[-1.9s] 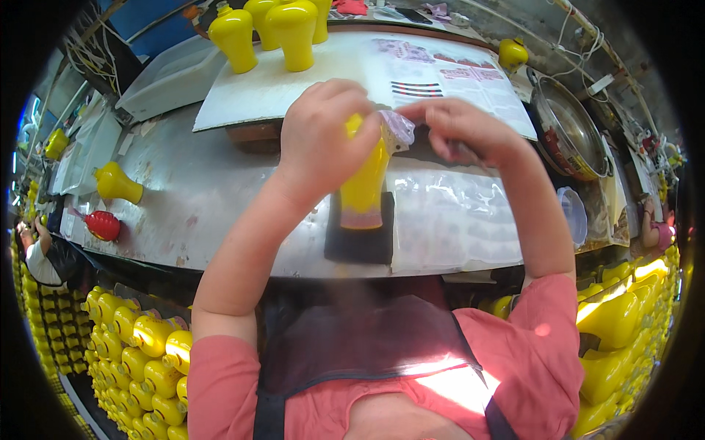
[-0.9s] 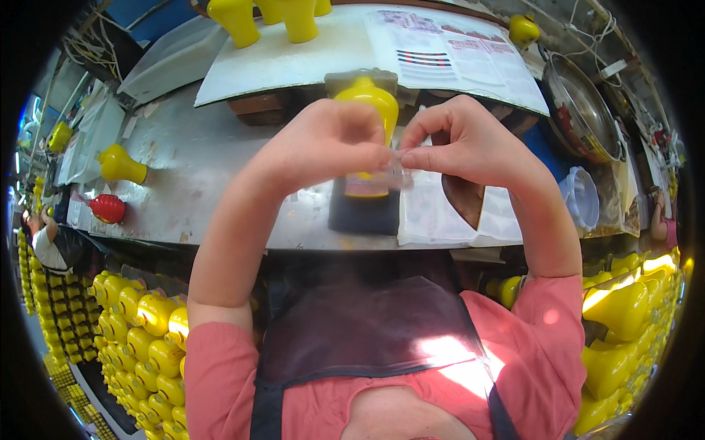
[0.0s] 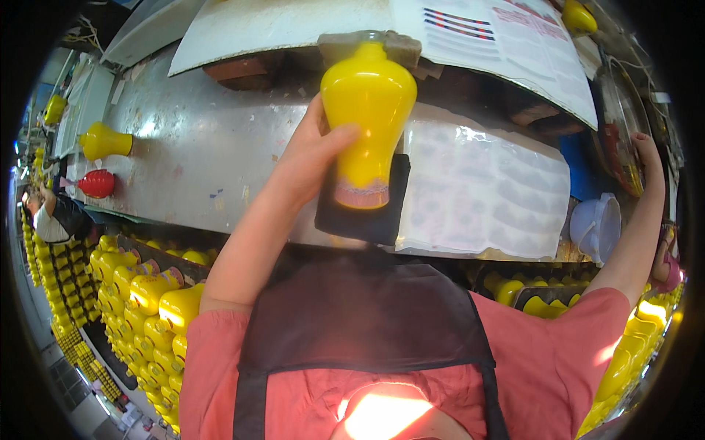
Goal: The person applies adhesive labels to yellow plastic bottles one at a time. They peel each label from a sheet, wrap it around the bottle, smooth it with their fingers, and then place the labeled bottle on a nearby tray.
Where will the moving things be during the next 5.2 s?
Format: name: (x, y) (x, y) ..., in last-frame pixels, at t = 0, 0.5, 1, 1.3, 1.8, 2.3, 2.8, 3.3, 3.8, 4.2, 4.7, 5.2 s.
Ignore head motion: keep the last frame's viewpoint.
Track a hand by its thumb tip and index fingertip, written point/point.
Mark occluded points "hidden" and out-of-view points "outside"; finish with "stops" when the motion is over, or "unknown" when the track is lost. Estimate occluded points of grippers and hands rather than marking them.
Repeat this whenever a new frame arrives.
translucent purple flower decal: (622, 112) (620, 99) (443, 26) (373, 119) (375, 126) (380, 127) (381, 126) (380, 123) stops
flat brown scraper: (620, 174) (595, 156) (536, 125) (509, 135) (463, 153) (421, 169) (445, 175) (425, 189) (420, 188) (427, 205) (411, 206) (412, 202)
left hand: (356, 129)/(346, 89) (370, 127)/(352, 82) (368, 112)/(344, 73) (341, 78)/(333, 51) (359, 106)/(331, 57) (371, 154)/(333, 85) (327, 134)/(326, 87) (360, 138)/(331, 73) (370, 131)/(341, 64) (348, 136)/(326, 81) (361, 146)/(325, 79) (368, 138)/(367, 77)
right hand: (629, 134)/(626, 134) (636, 104)/(631, 101) (478, 41)/(473, 38) (401, 168)/(381, 149) (404, 183)/(385, 160) (387, 122)/(374, 75) (422, 112)/(432, 54) (399, 128)/(427, 74) (391, 132)/(422, 76) (394, 148)/(422, 88) (388, 142)/(423, 88) (391, 142)/(424, 88)

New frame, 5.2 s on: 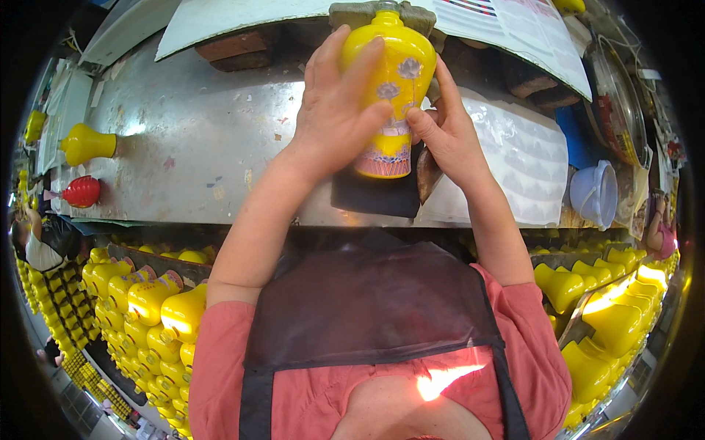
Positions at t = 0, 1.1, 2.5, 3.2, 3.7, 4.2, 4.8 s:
flat brown scraper: (428, 173) (436, 177) (447, 129) (396, 28) (403, 124) (411, 148) (428, 170)
left hand: (382, 108)/(383, 45) (385, 112)/(385, 45) (403, 117)/(339, 43) (403, 120)/(342, 47) (356, 65)/(331, 37) (370, 68)/(337, 41) (386, 92)/(380, 34)
right hand: (405, 112)/(431, 60) (407, 120)/(427, 62) (398, 65)/(420, 33) (403, 18)/outside (407, 159)/(398, 155) (415, 173)/(413, 171) (401, 111)/(407, 77)

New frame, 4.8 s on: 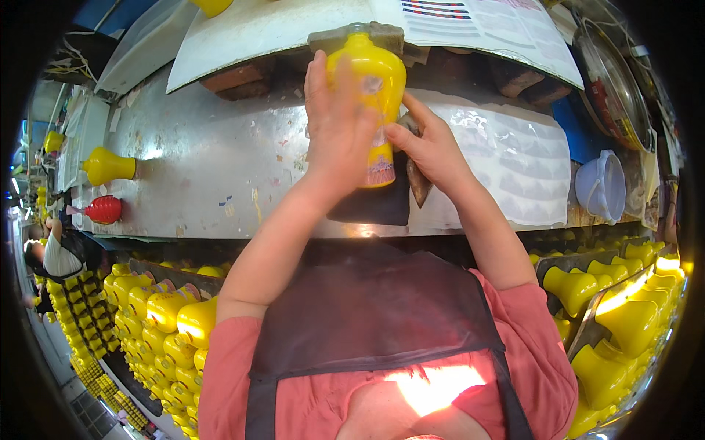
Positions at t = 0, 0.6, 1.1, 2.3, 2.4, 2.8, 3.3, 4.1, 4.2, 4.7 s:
flat brown scraper: (419, 179) (425, 138) (425, 132) (432, 178) (434, 176) (427, 168) (390, 109) (384, 164) (387, 161) (417, 97)
left hand: (367, 110)/(352, 57) (392, 127)/(351, 59) (383, 120)/(346, 59) (372, 117)/(336, 58) (376, 120)/(332, 58) (387, 128)/(334, 56) (391, 132)/(325, 62) (360, 90)/(327, 61) (362, 93)/(327, 62) (343, 86)/(332, 65)
right hand: (385, 126)/(393, 92) (381, 72)/(390, 54) (385, 67)/(390, 50) (386, 132)/(396, 74) (389, 128)/(399, 73) (393, 105)/(403, 72) (401, 105)/(394, 75) (399, 175)/(387, 170) (399, 167)/(391, 159) (402, 109)/(417, 84)

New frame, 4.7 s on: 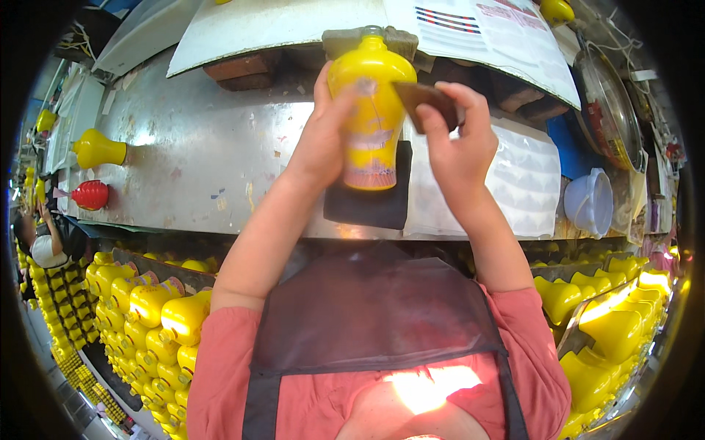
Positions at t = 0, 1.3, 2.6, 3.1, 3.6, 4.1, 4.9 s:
translucent purple flower decal: (365, 112) (389, 119) (392, 114) (382, 113) (373, 113) stops
flat brown scraper: (425, 104) (406, 30) (384, 139) (403, 101) (375, 163) (405, 140) (390, 84)
left hand: (354, 86)/(340, 64) (376, 57)/(369, 50) (385, 68)/(372, 47) (359, 71)/(357, 53) (335, 67)/(346, 50) (345, 79)/(336, 54) (392, 137)/(324, 72)
right hand: (409, 114)/(427, 92) (409, 30)/(403, 12) (401, 160)/(376, 134) (416, 130)/(402, 112) (401, 164)/(390, 154) (413, 146)/(415, 132) (394, 78)/(401, 57)

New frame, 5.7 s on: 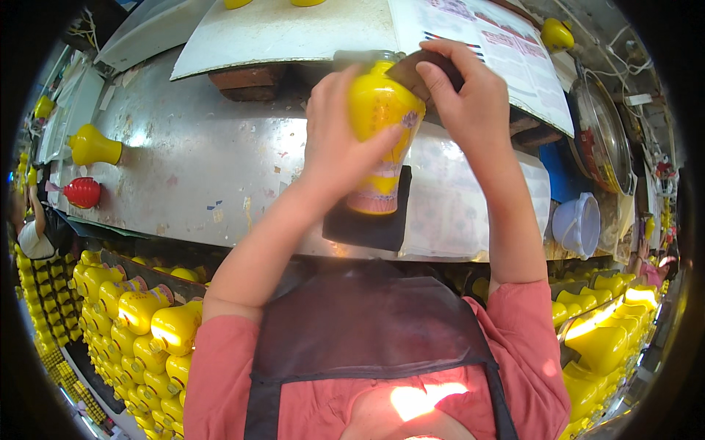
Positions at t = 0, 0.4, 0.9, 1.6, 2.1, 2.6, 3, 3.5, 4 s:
translucent purple flower decal: (392, 136) (392, 141) (398, 138) (405, 140) (387, 139) (379, 136) (371, 135) (367, 133) (379, 136)
flat brown scraper: (422, 71) (406, 63) (377, 167) (396, 172) (386, 179) (400, 182) (417, 163) (414, 154) (427, 101)
left hand: (392, 125)/(357, 71) (387, 85)/(375, 73) (383, 67)/(383, 68) (405, 73)/(390, 71) (382, 88)/(372, 73) (374, 116)/(343, 77) (367, 129)/(329, 87) (389, 161)/(327, 93) (395, 165)/(336, 95)
right hand: (423, 67)/(423, 53) (408, 54)/(411, 39) (388, 198)/(377, 185) (381, 220)/(362, 206) (403, 200)/(386, 193) (416, 194)/(410, 192) (421, 170)/(430, 160) (418, 147)/(433, 132) (420, 101)/(430, 80)

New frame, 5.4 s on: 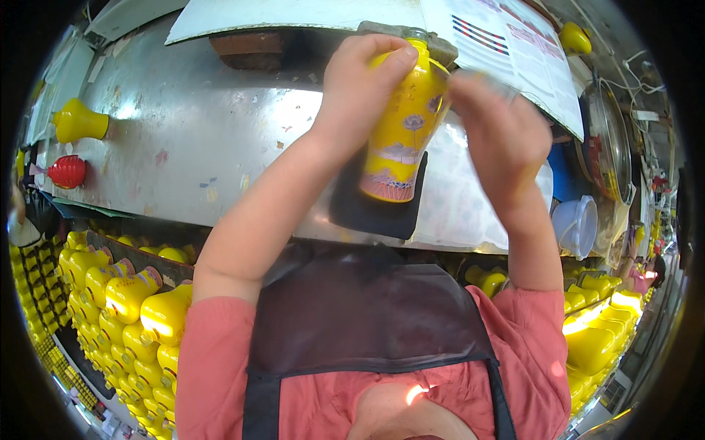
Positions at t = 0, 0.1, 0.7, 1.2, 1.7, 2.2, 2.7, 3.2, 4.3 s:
yellow vase-shaped bottle: (404, 123) (406, 122) (406, 120) (399, 116) (397, 118) (398, 117) (396, 116) (391, 114) (398, 114)
translucent purple flower decal: (413, 123) (416, 122) (414, 120) (395, 117) (396, 119) (397, 118) (394, 116) (388, 111) (412, 115)
flat brown scraper: (454, 84) (394, 153) (413, 147) (392, 182) (441, 104) (437, 49) (417, 158) (444, 132) (457, 114)
left hand: (407, 54)/(400, 49) (408, 51)/(402, 48) (433, 65)/(412, 50) (378, 44)/(393, 48) (408, 126)/(356, 56) (408, 140)/(354, 62) (399, 169)/(366, 96) (394, 188)/(382, 105) (397, 182)/(371, 99)
right hand: (452, 104)/(442, 83) (416, 171)/(401, 158) (408, 191)/(393, 176) (418, 188)/(410, 182) (446, 100)/(465, 80) (432, 51)/(434, 29) (434, 172)/(435, 171) (434, 143)/(448, 136) (444, 127)/(452, 112)

